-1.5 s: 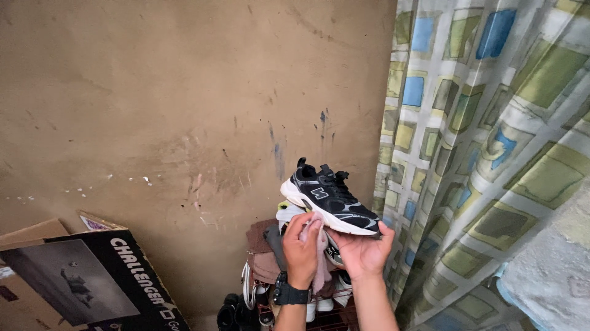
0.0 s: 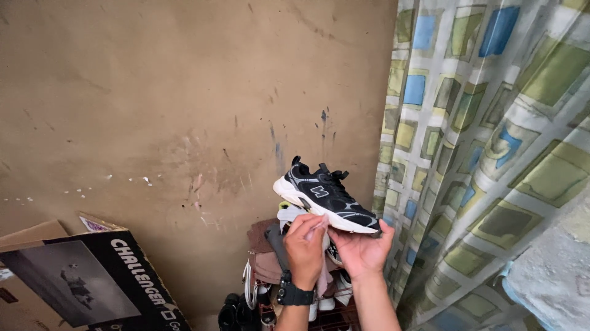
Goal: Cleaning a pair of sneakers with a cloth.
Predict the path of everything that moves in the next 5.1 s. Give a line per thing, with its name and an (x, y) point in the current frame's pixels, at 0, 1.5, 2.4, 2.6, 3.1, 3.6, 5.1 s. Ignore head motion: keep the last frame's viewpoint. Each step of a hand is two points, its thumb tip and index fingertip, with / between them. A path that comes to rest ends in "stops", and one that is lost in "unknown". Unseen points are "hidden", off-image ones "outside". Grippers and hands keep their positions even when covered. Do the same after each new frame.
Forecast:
pink cloth: (320, 241) (317, 248) (295, 245) (293, 247) (295, 249) (295, 248) (287, 246)
left hand: (323, 224)/(324, 217) (319, 228)/(320, 228) (323, 231)/(335, 218) (325, 237)/(334, 219) (330, 234)/(338, 219) (323, 233)/(334, 216) (324, 230)/(334, 213)
right hand: (383, 221)/(356, 206) (371, 216)/(350, 206) (369, 219)/(353, 209) (370, 218)/(355, 209) (365, 218)/(355, 212) stops

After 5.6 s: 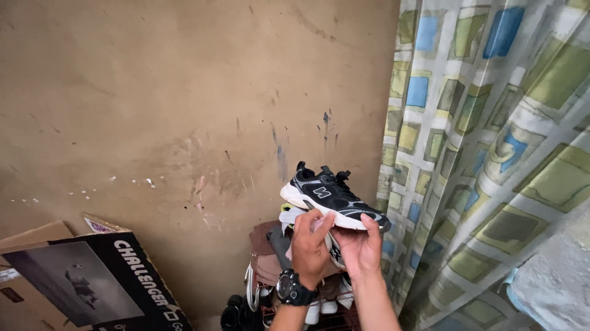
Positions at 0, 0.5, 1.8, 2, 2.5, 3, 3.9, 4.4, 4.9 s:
pink cloth: (293, 248) (296, 251) (298, 252) (336, 234) (320, 228) (324, 230) (315, 242) (322, 250) (341, 244)
left hand: (325, 231)/(339, 217) (329, 232)/(343, 216) (333, 231)/(345, 215) (345, 238)/(354, 223) (326, 236)/(335, 213) (327, 231)/(340, 214) (308, 219)/(312, 222) (320, 219)/(321, 216) (337, 233)/(346, 220)
right hand: (366, 218)/(358, 214) (364, 219)/(356, 213) (371, 215)/(360, 210) (372, 215)/(363, 212) (375, 214)/(360, 204) (375, 214)/(362, 207) (381, 213)/(362, 200) (382, 214)/(362, 201) (382, 215)/(368, 205)

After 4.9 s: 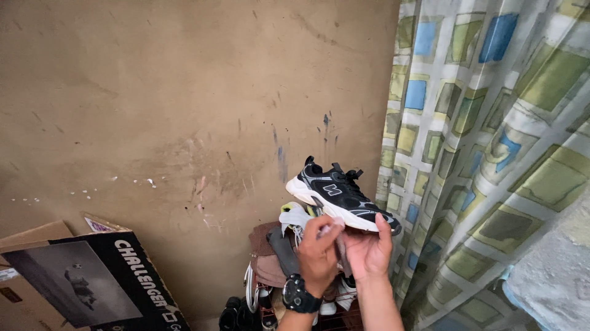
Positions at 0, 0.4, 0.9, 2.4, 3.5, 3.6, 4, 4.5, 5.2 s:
pink cloth: (340, 246) (331, 247) (339, 252) (340, 244) (340, 233) (339, 232) (337, 232) (337, 237) (340, 231)
left hand: (336, 235)/(345, 222) (322, 228)/(327, 216) (328, 230)/(337, 214) (336, 230)/(343, 216) (343, 244)/(351, 227) (339, 240)/(346, 222) (342, 237)/(346, 220) (334, 228)/(339, 208) (346, 236)/(353, 218)

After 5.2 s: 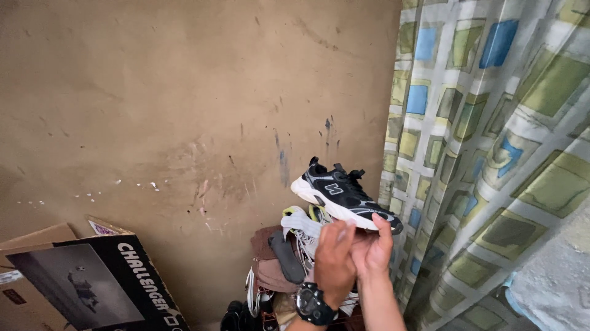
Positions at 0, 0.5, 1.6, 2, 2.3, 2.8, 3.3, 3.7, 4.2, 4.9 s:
black and white sneaker: (343, 195) (340, 198) (346, 199) (350, 196) (360, 195) (364, 198) (364, 200) stops
pink cloth: (343, 235) (340, 247) (312, 243) (317, 249) (306, 237) (318, 240) (315, 262) (312, 238) (336, 227) (332, 233)
left hand: (348, 240)/(356, 222) (337, 229)/(337, 209) (300, 224)/(302, 210) (302, 226)/(305, 211) (299, 226)/(299, 210) (311, 226)/(301, 206) (304, 225)/(303, 233) (314, 224)/(312, 215) (330, 229)/(333, 215) (328, 226)/(332, 212)
right hand: (377, 219)/(369, 215) (377, 223)/(364, 212) (400, 211)/(362, 194) (364, 223)/(357, 203) (371, 221)/(365, 200) (376, 223)/(370, 203) (378, 224)/(370, 204) (376, 224)/(367, 207) (370, 230)/(366, 210) (373, 230)/(370, 211)

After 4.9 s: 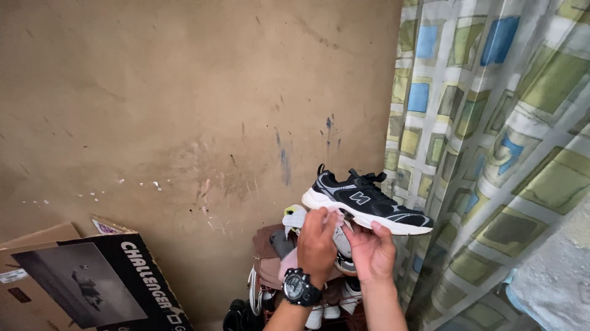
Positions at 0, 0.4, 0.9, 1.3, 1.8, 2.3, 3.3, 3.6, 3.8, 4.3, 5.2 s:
pink cloth: (334, 230) (335, 258) (338, 223) (339, 223) (328, 216) (340, 219) (316, 247) (307, 247) (313, 265) (319, 226) (326, 257)
left hand: (330, 224)/(334, 209) (331, 224)/(334, 211) (338, 228)/(345, 213) (340, 229)/(346, 210) (327, 219)/(332, 202) (338, 230)/(350, 209) (312, 217)/(308, 215) (307, 216)/(302, 227) (308, 211)/(308, 215) (319, 221)/(322, 205) (321, 224)/(328, 209)
right hand: (375, 227)/(372, 209) (373, 225)/(370, 209) (366, 223)/(361, 212) (365, 223)/(359, 212) (363, 223)/(359, 209) (365, 220)/(359, 213) (376, 217)/(369, 205) (376, 218)/(366, 205) (374, 219)/(365, 206) (368, 220)/(364, 206) (367, 221)/(364, 209)

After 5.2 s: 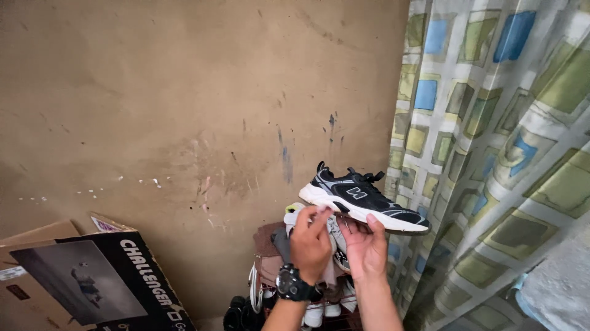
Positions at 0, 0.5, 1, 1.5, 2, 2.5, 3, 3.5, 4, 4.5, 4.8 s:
black and white sneaker: (362, 199) (364, 200) (365, 199) (364, 199) (367, 196) (381, 193) (386, 188) (382, 188) (381, 189) (382, 194) (386, 196)
pink cloth: (328, 257) (329, 254) (330, 254) (334, 263) (305, 217) (326, 247) (337, 249) (329, 243) (330, 243) (333, 247) (329, 256)
left hand: (322, 224)/(330, 209) (323, 227)/(332, 208) (329, 227)/(336, 209) (331, 226)/(340, 210) (312, 215)/(311, 202) (322, 219)/(319, 208) (332, 222)/(328, 210) (329, 221)/(325, 209) (330, 223)/(328, 211) (332, 225)/(337, 211) (322, 226)/(331, 209)
right hand: (370, 220)/(366, 208) (371, 220)/(367, 207) (371, 221)/(367, 209) (371, 220)/(365, 209) (389, 216)/(367, 205) (350, 228)/(373, 198) (363, 218)/(369, 204) (356, 220)/(360, 206) (361, 220)/(359, 208) (361, 220)/(363, 210) (362, 221)/(368, 209)

